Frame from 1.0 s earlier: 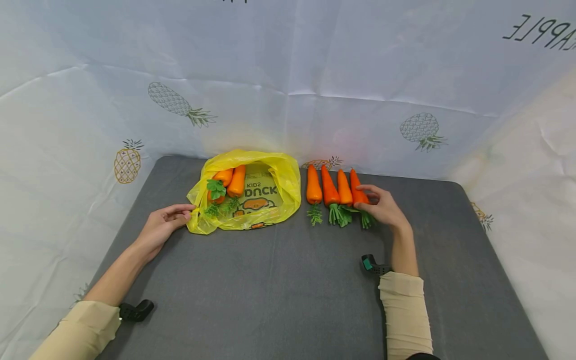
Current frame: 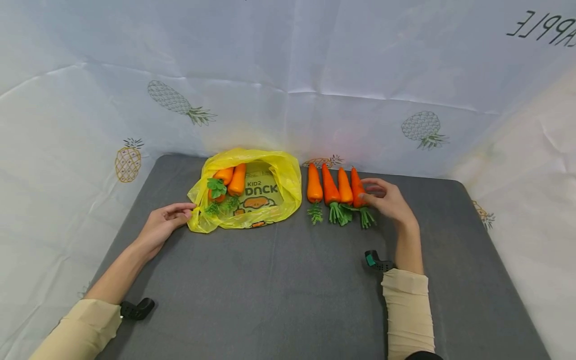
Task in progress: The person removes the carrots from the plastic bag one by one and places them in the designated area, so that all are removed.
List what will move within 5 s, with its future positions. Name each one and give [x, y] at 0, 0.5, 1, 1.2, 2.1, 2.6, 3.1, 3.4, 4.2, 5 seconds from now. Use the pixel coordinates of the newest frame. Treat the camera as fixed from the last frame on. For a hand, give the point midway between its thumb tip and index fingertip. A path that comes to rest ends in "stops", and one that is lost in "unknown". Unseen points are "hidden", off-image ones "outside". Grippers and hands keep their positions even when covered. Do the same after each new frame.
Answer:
orange carrot with broad leaves: [224, 176] [224, 176] [224, 176] [224, 176] [224, 176] [224, 176] [223, 174] [223, 175] [223, 181] [230, 191]
right hand: [362, 188] [346, 179] [309, 178] [297, 179] [244, 173] [223, 173] [216, 171] [213, 172] [212, 182] [225, 201]

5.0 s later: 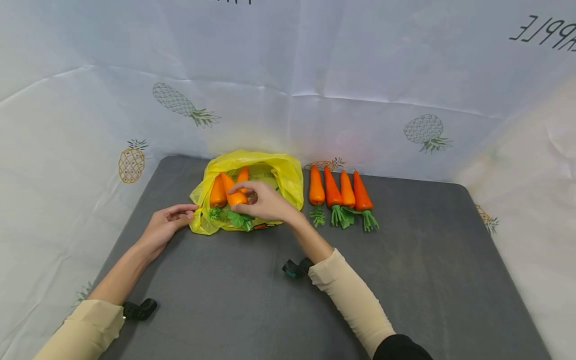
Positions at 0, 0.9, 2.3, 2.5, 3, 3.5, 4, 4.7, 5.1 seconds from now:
orange carrot with broad leaves: [233, 192] [273, 186] [370, 185] [374, 188] [375, 193] stops
right hand: [228, 202] [271, 197] [373, 195] [377, 197] [378, 201] [377, 203] [379, 196] [357, 191] [342, 190]

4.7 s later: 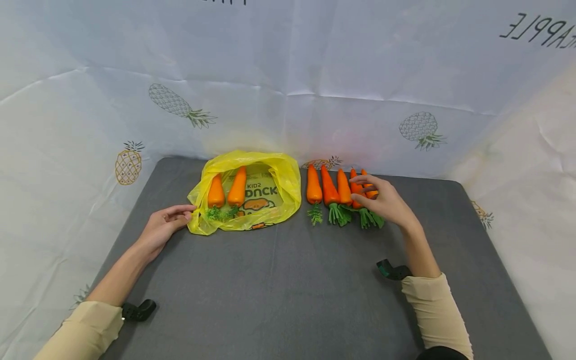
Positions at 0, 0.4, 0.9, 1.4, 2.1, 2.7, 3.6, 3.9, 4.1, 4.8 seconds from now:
right hand: [353, 189] [339, 188] [312, 189] [292, 189] [263, 189] [238, 187] [227, 197] [230, 200] [232, 200] [237, 198]

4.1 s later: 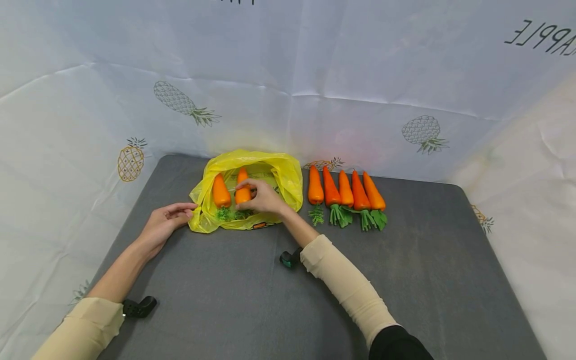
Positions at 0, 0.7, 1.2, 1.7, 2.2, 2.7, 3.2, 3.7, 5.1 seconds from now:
orange carrot with feathery leaves: [243, 188] [246, 187] [252, 185] [269, 187] [321, 178] [363, 179] [388, 185] [395, 194] [393, 192]
right hand: [234, 199] [239, 197] [244, 193] [265, 197] [318, 187] [361, 185] [386, 190] [394, 197] [395, 192]

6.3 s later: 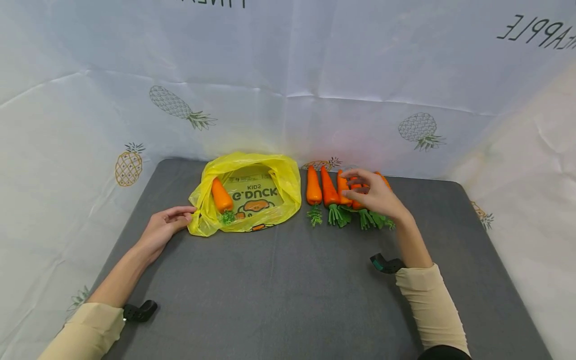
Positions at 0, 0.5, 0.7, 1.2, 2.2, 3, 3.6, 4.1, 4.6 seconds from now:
orange carrot with small leaf tuft: [221, 196] [221, 196] [221, 196] [221, 196] [220, 196] [227, 194] [236, 194] [254, 197] [289, 213]
right hand: [343, 186] [309, 184] [297, 185] [270, 193] [219, 200] [219, 208] [231, 206] [251, 214] [287, 233]

